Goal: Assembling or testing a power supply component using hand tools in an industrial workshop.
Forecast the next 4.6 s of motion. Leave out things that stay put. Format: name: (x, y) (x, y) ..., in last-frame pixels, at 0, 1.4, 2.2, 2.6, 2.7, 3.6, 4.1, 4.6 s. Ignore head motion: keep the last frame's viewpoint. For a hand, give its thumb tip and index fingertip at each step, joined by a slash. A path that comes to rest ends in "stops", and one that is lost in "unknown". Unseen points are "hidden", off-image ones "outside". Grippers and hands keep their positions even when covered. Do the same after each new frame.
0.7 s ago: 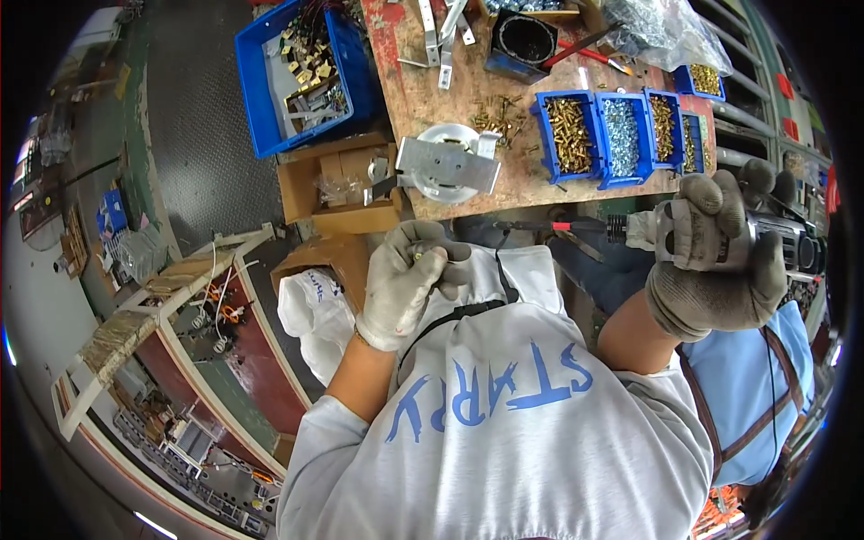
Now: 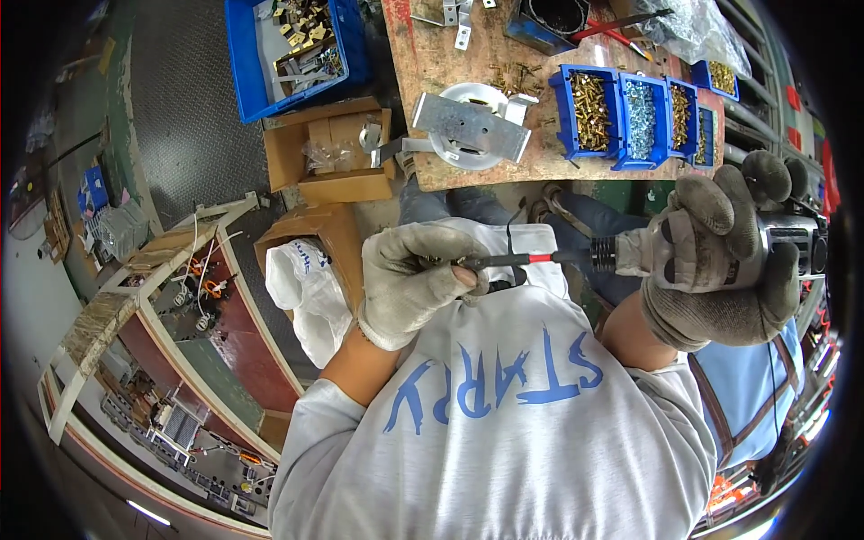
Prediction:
pneumatic screwdriver: (695, 251) (695, 202) (601, 140) (603, 147) (606, 150) (558, 167) (504, 135) (573, 148)
brass screw: (451, 262) (518, 133) (501, 129) (500, 133) (500, 133) (498, 135) (491, 133) (492, 132)
left hand: (467, 280)/(457, 244) (457, 150)/(454, 90) (462, 150)/(460, 96) (462, 149)/(462, 101) (462, 150)/(461, 101) (463, 152)/(454, 99) stops
right hand: (791, 268)/(769, 164) (767, 323)/(789, 147) (688, 264)/(649, 28) (686, 269)/(650, 31) (689, 261)/(654, 28) (590, 273)/(553, 116) (559, 240)/(490, 45) (673, 277)/(615, 3)

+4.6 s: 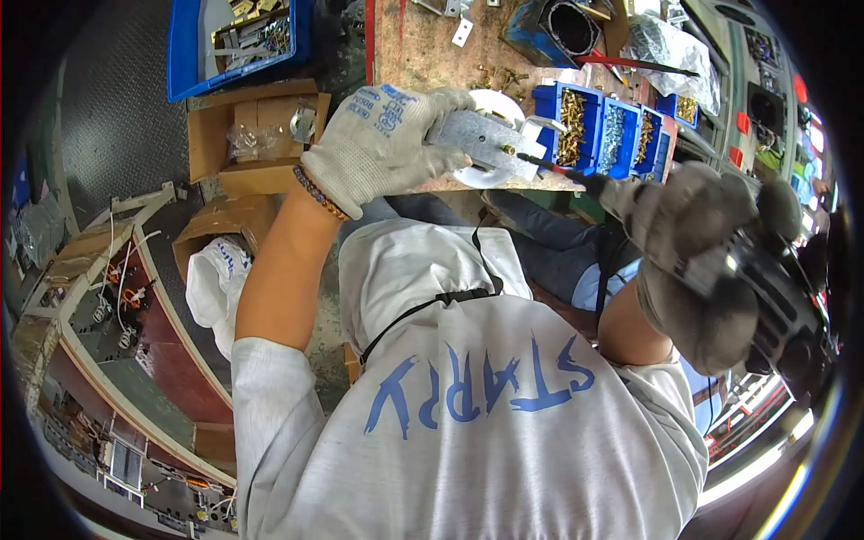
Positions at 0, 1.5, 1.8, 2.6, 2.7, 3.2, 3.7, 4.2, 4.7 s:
pneumatic screwdriver: (702, 254) (715, 358) (717, 330) (707, 274) (700, 263) (612, 296) (611, 267) (758, 230) (656, 128)
brass screw: hidden (492, 312) (492, 282) (480, 244) (478, 236) (455, 169) (442, 164) (473, 149) (471, 145)
left hand: (464, 162)/(461, 99) (500, 330)/(502, 297) (505, 309)/(502, 273) (479, 168)/(483, 133) (483, 168)/(487, 134) (481, 158)/(480, 111) (474, 160)/(477, 96) (449, 168)/(467, 108) (437, 161)/(463, 108)
right hand: (743, 355)/(795, 210) (735, 405)/(783, 343) (765, 359)/(789, 274) (717, 267)/(716, 120) (722, 253)/(714, 107) (725, 316)/(689, 73) (747, 372)/(748, 161) (772, 222)/(762, 189) (652, 109)/(664, 114)

